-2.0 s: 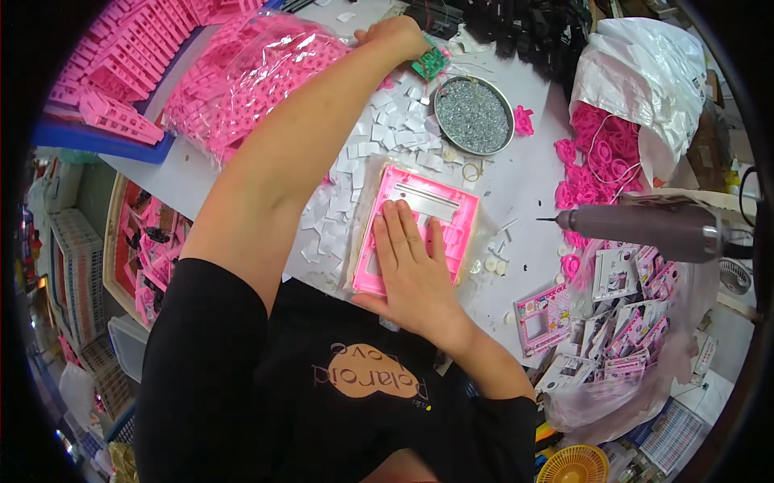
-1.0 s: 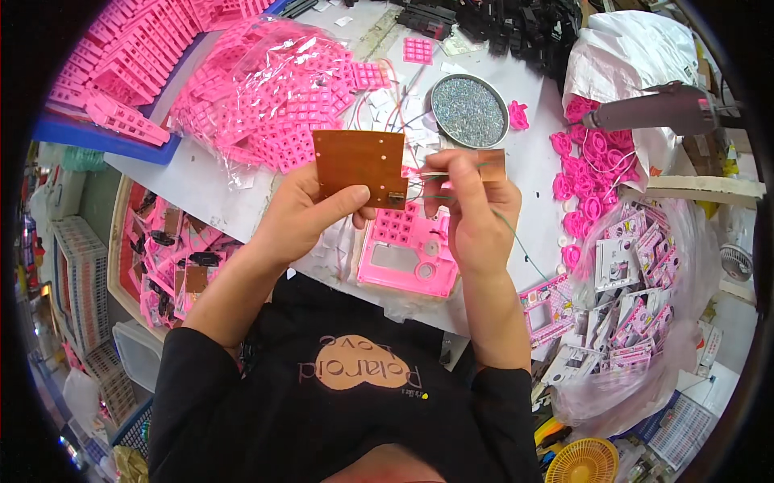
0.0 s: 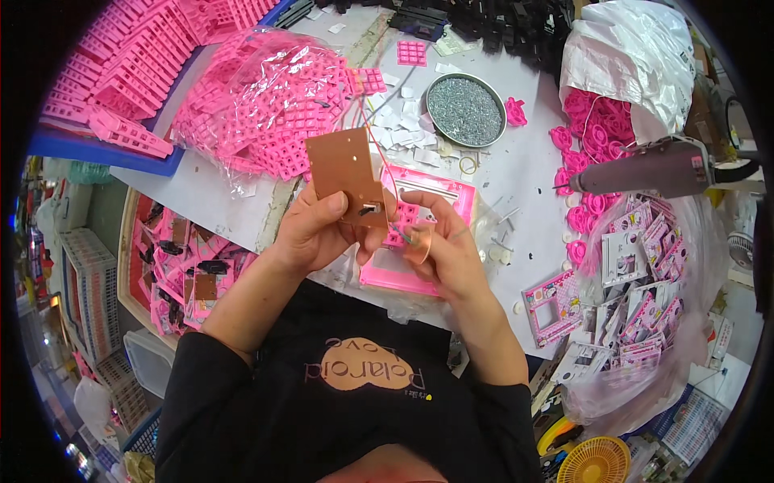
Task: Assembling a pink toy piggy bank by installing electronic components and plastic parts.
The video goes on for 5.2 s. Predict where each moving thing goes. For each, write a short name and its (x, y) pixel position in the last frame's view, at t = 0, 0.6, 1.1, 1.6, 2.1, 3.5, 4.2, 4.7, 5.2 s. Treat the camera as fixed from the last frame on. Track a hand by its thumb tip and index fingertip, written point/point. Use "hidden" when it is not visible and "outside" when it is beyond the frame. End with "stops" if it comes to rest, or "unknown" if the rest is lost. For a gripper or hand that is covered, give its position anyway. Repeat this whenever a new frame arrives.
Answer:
brown circuit board with wires: (346, 176) (369, 194) (398, 272) (421, 254) (403, 231) (406, 215) (397, 223) (404, 223) (404, 223)
grey electric screwdriver: (647, 170) (647, 170) (647, 170) (647, 170) (647, 170) (647, 170) (647, 170) (623, 137) (550, 280)
left hand: (328, 193)/(381, 182) (363, 212)/(384, 178) (383, 285)/(397, 272) (379, 319)/(398, 274) (345, 295)/(354, 254) (381, 265)/(396, 233) (472, 105)/(462, 102) (439, 197)/(435, 185) (406, 269)/(406, 256)
right hand: (406, 233)/(402, 200) (421, 213)/(423, 171) (547, 304)/(556, 282) (429, 247)/(419, 220) (413, 219)/(401, 196) (395, 272)/(406, 231) (402, 275)/(403, 232) (587, 139)/(581, 94) (514, 326)/(527, 269)

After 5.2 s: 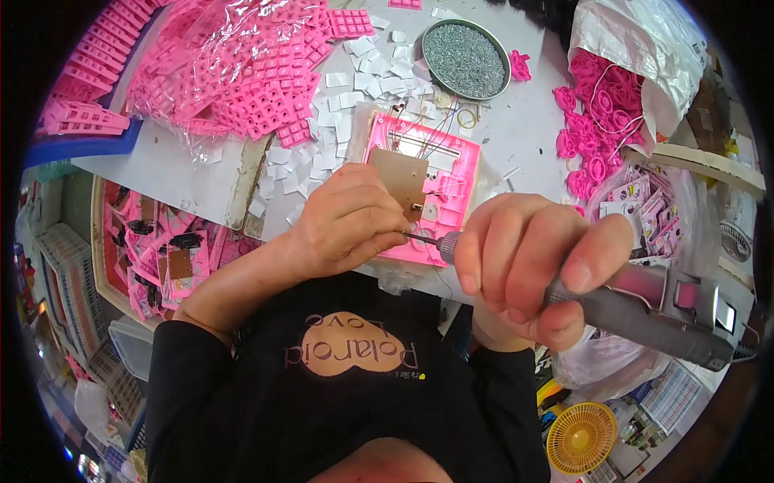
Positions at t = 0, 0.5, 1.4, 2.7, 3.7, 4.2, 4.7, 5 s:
grey electric screwdriver: (617, 302) (618, 281) (614, 269) (571, 195) (582, 255) (543, 246) (570, 246) (569, 206)
left hand: (401, 238)/(403, 225) (398, 245)/(394, 226) (398, 227)/(380, 230) (391, 215)/(379, 205) (393, 234)/(377, 223) (365, 199)/(346, 199) (374, 218)/(373, 209) (374, 200)/(365, 177)
right hand: (560, 342)/(583, 277) (559, 324)/(583, 247) (532, 302)/(561, 229) (436, 165)/(464, 150) (492, 262)/(496, 201) (389, 227)/(419, 199) (441, 248)/(454, 190) (414, 167)/(433, 142)

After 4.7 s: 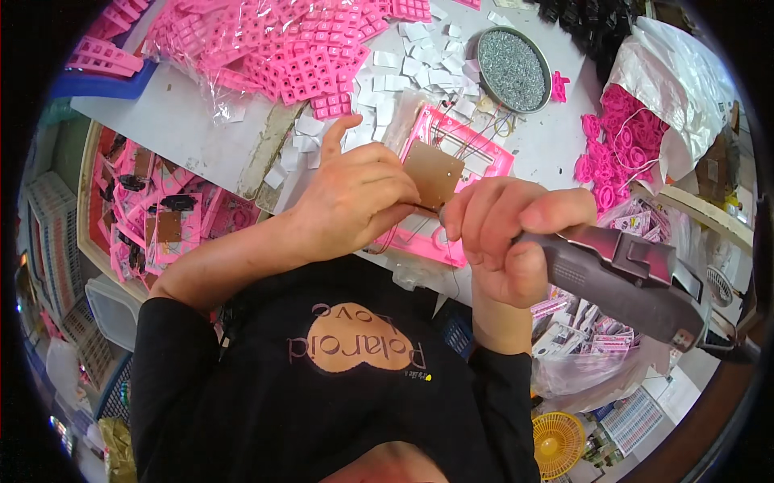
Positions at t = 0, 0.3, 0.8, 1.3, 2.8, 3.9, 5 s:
grey electric screwdriver: (599, 275) (602, 239) (570, 197) (682, 163) stops
left hand: (404, 210)/(407, 201) (408, 192)/(408, 167) (368, 254)/(354, 229) (353, 212)/(353, 197) (400, 220)/(403, 209) (401, 218)/(400, 209) (407, 213)/(408, 208)
right hand: (522, 267)/(538, 213) (496, 179)/(516, 158) (425, 139)/(455, 133) (467, 207)/(468, 179) (425, 214)/(424, 204) (422, 217)/(428, 204) (428, 227)/(435, 215)

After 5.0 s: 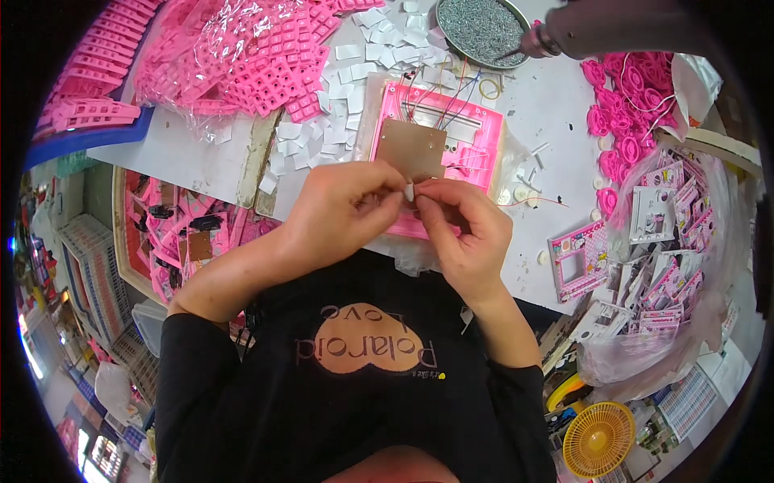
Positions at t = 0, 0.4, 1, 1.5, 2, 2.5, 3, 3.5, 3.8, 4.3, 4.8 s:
small copper-brown piece: (409, 192) (394, 199) (399, 195) (388, 196) hidden hidden hidden hidden hidden (390, 197) (390, 197)
left hand: (393, 196)/(395, 190) (394, 185)/(402, 173) (391, 194)/(401, 176) (343, 205)/(354, 163) (366, 156)/(391, 140) (390, 176)/(406, 128) (409, 214)/(444, 140) (402, 248)/(416, 239) (399, 243)/(413, 234) (406, 252)/(452, 241) (412, 252)/(459, 241)
right hand: (418, 206)/(422, 192) (407, 215)/(408, 202) (406, 223)/(398, 203) (416, 234)/(395, 202) (407, 229)/(391, 190) (409, 237)/(395, 203) (434, 217)/(428, 188) (464, 241)/(469, 232) (464, 248)/(466, 242) (462, 244)/(464, 234) (465, 141)/(473, 136)

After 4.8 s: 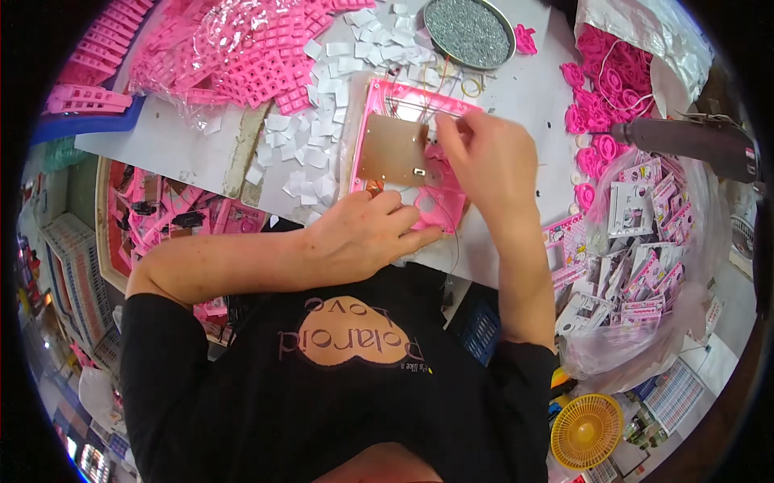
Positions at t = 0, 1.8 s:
left hand: (394, 243)/(440, 232) (407, 113)/(425, 98)
right hand: (446, 136)/(454, 131) (440, 118)/(444, 107)

